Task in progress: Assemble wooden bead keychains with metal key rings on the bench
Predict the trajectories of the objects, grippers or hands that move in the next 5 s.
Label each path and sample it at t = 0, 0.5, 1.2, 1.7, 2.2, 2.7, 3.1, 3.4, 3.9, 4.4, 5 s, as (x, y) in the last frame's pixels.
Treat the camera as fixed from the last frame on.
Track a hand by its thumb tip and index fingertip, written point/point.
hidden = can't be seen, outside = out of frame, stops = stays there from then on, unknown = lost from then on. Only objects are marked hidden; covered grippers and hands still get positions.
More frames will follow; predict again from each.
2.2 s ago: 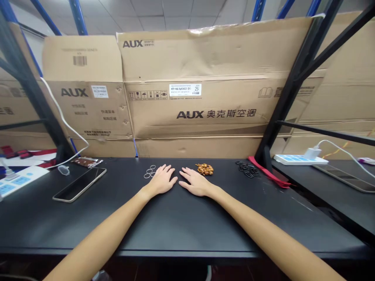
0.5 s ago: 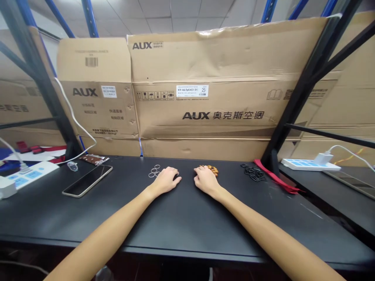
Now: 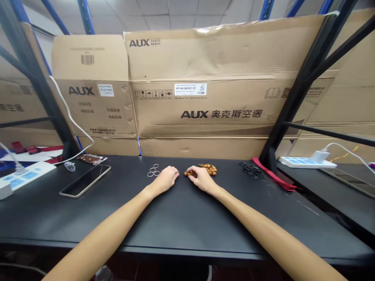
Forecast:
wooden bead charm: (190, 173) (189, 173) (190, 175) (191, 178) (189, 179) (191, 174) (189, 176) (187, 178) (187, 180) (186, 181) (186, 176)

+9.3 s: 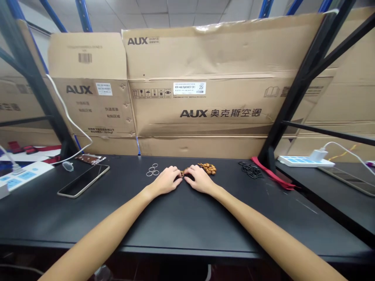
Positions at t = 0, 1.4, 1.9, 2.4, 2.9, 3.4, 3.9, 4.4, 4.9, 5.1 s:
metal key ring: (179, 174) (181, 159) stops
wooden bead charm: (184, 173) (187, 158) stops
metal key ring: (156, 173) (156, 173) hidden hidden hidden (178, 177) (179, 176) (180, 177) (181, 178) hidden
wooden bead charm: hidden hidden hidden (199, 167) (190, 176) (190, 177) stops
left hand: (182, 179)/(181, 178) (181, 178)/(180, 172) (182, 178)/(179, 170) (180, 177)/(178, 172) (179, 176)/(182, 176) (181, 178)/(182, 178) (180, 178)/(177, 180) stops
right hand: (186, 177)/(185, 175) (184, 178)/(184, 171) (187, 175)/(187, 168) (200, 170)/(199, 171) (191, 176)/(186, 174) (190, 176)/(187, 176) (189, 174)/(186, 176) (187, 177)/(184, 178) stops

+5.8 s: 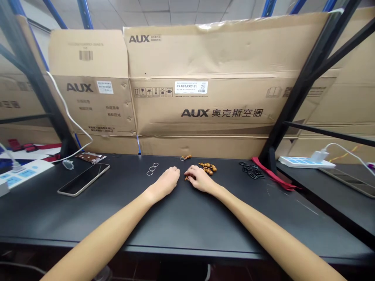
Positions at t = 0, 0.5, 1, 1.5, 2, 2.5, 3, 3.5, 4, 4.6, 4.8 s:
left hand: (174, 177)/(178, 177) (180, 175)/(181, 177) (182, 174)/(183, 177) (184, 174)/(183, 178) (184, 173)/(183, 180) (184, 173)/(182, 180) (184, 172)/(183, 178) (186, 175)/(185, 179) (182, 175)/(182, 177) stops

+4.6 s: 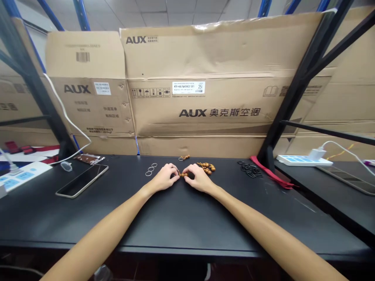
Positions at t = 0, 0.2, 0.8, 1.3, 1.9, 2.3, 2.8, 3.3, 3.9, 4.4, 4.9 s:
metal key ring: (178, 173) (178, 173) (178, 173) (178, 174) (178, 173) (179, 173) (178, 173) (176, 158) stops
wooden bead charm: (185, 175) (185, 174) (184, 173) (183, 175) (184, 174) (186, 172) (183, 175) (180, 158) stops
metal key ring: (151, 169) (151, 169) (151, 169) (151, 169) (151, 169) (151, 169) (151, 169) (151, 169) (151, 169) (151, 169) (158, 168)
left hand: (179, 176)/(178, 179) (179, 176)/(179, 179) (179, 175)/(179, 179) (179, 175)/(179, 179) (179, 175)/(179, 179) (180, 175)/(180, 178) (180, 178)/(178, 177) (182, 178)/(182, 171) (182, 178)/(181, 172) (182, 176)/(175, 169) (182, 177)/(174, 169)

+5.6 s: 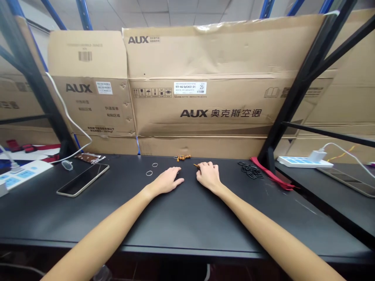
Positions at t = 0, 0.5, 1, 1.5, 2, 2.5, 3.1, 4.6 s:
metal key ring: (171, 171) (179, 174) (180, 174) stops
wooden bead charm: (197, 166) (187, 173) (186, 176) (186, 175) (186, 175) (187, 177) (188, 175) (189, 174)
left hand: (183, 180)/(182, 170) (180, 177)/(181, 175) (179, 175)/(180, 177) stops
right hand: (200, 171)/(197, 168) (190, 176)/(185, 171) (187, 176)/(185, 176) stops

